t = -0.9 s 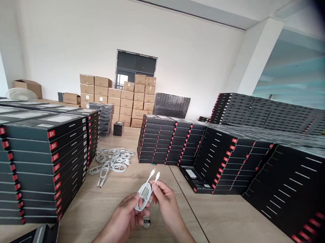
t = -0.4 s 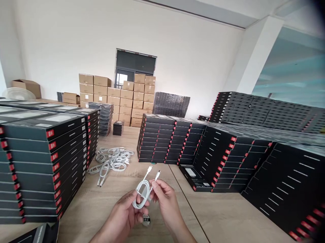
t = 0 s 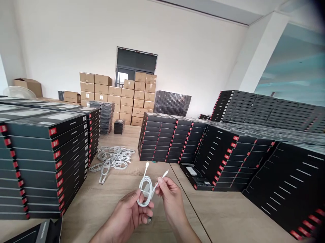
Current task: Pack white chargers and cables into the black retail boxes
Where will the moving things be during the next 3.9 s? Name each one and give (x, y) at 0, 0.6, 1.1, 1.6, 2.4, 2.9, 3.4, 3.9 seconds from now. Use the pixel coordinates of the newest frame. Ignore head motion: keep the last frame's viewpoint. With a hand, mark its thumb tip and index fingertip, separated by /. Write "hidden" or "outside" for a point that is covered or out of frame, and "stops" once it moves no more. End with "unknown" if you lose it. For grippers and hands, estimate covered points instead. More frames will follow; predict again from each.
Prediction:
coiled white cable: (146, 191) (150, 192) (144, 195) (142, 194) (142, 190) (142, 189) (140, 194) (140, 194)
left hand: (142, 188)/(142, 200) (149, 198)/(150, 200) (140, 188)/(141, 198) (139, 186)/(141, 198) (143, 198)/(144, 200) (144, 191)/(144, 196) (145, 195)/(144, 197) (141, 191)/(140, 198)
right hand: (158, 177)/(156, 184) (157, 178)/(155, 184) (161, 178)/(158, 168) (154, 185)/(151, 187) (145, 184)/(144, 192) (143, 189)/(146, 190) (143, 187)/(145, 190) (146, 197)/(144, 210)

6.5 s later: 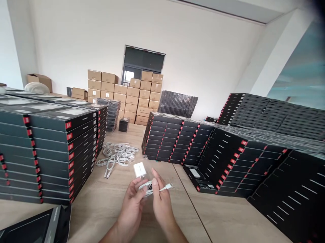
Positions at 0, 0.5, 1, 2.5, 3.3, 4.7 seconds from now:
coiled white cable: (148, 189) (147, 194) (146, 199) (146, 201) (144, 205) (138, 200)
white charger in clear plastic tray: (141, 173) (142, 175) (140, 180) (143, 183) (141, 184) (135, 180)
left hand: (146, 185)/(142, 178) (146, 186)/(144, 182) (144, 190)/(144, 178) (145, 194)/(146, 173) (143, 198)/(146, 178) (133, 192)/(138, 175)
right hand: (154, 180)/(153, 169) (153, 186)/(150, 175) (151, 184)/(148, 177) (153, 182)/(150, 174) (151, 184)/(146, 174) (151, 182)/(150, 169)

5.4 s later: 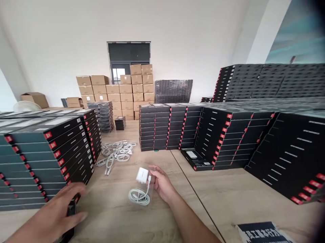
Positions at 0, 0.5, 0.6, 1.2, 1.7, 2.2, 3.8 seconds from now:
coiled white cable: (139, 196) (139, 194) (140, 188) (139, 165) (140, 177) (147, 172) (137, 182)
white charger in clear plastic tray: (142, 179) (143, 177) (145, 174) (151, 158) (142, 164) (142, 163) (130, 182)
black retail box with window: (68, 219) (75, 227) (86, 221) (119, 183) (106, 180) (118, 182) (114, 181)
left hand: (81, 210)/(87, 192) outside/(80, 214) (75, 235)/(90, 201) (130, 182)/(131, 157) (129, 187)/(129, 157) (139, 187)/(124, 156) (123, 169)/(127, 169)
right hand: (149, 170)/(149, 167) (152, 171)/(151, 164) (154, 169)/(153, 162) (158, 161)/(163, 153) (148, 167)/(146, 161) (155, 162)/(152, 161) (144, 169)/(141, 168)

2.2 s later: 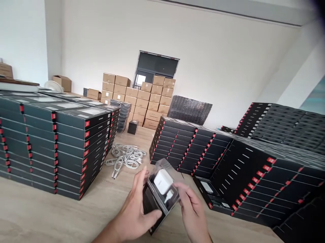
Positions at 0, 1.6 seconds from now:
coiled white cable: (168, 196) (158, 206)
white charger in clear plastic tray: (163, 183) (150, 202)
left hand: (156, 212)/(145, 169) (145, 184)/(148, 185)
right hand: (180, 188)/(173, 184) (166, 192)/(162, 189)

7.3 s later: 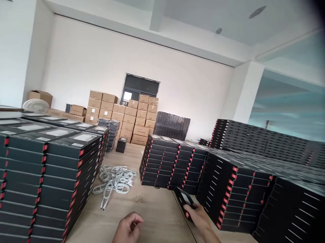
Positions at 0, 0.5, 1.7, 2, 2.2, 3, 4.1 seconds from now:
black retail box with window: (174, 211) (136, 212) (124, 232) (124, 230) (116, 232) (92, 238) (92, 238)
white charger in clear plastic tray: (171, 203) (132, 203) hidden hidden (154, 212) outside outside
left hand: (143, 219)/(142, 222) (124, 196)/(120, 184) (131, 238)/(143, 205) (131, 239)/(144, 202) (126, 236)/(132, 200) outside/(148, 235) (138, 208)/(143, 209)

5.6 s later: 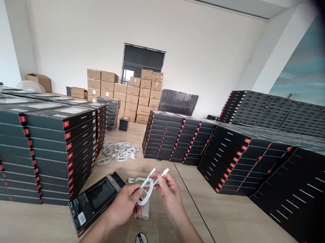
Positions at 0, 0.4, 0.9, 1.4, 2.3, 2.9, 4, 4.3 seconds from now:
coiled white cable: (146, 190) (144, 186) (149, 185) (147, 182) (146, 186) (146, 183) (144, 184) (144, 185)
left hand: (148, 187)/(147, 198) (142, 181)/(139, 181) (145, 183)/(149, 194) (145, 190)/(149, 189) (144, 195)/(153, 194) (143, 193)/(151, 189) (144, 192)/(146, 188) (143, 191)/(147, 188)
right hand: (159, 175)/(156, 177) (158, 176)/(155, 175) (160, 175)/(159, 179) (157, 178)/(154, 182) (153, 181)/(150, 181) (157, 176)/(158, 171) (156, 180)/(150, 176) (157, 182)/(153, 183)

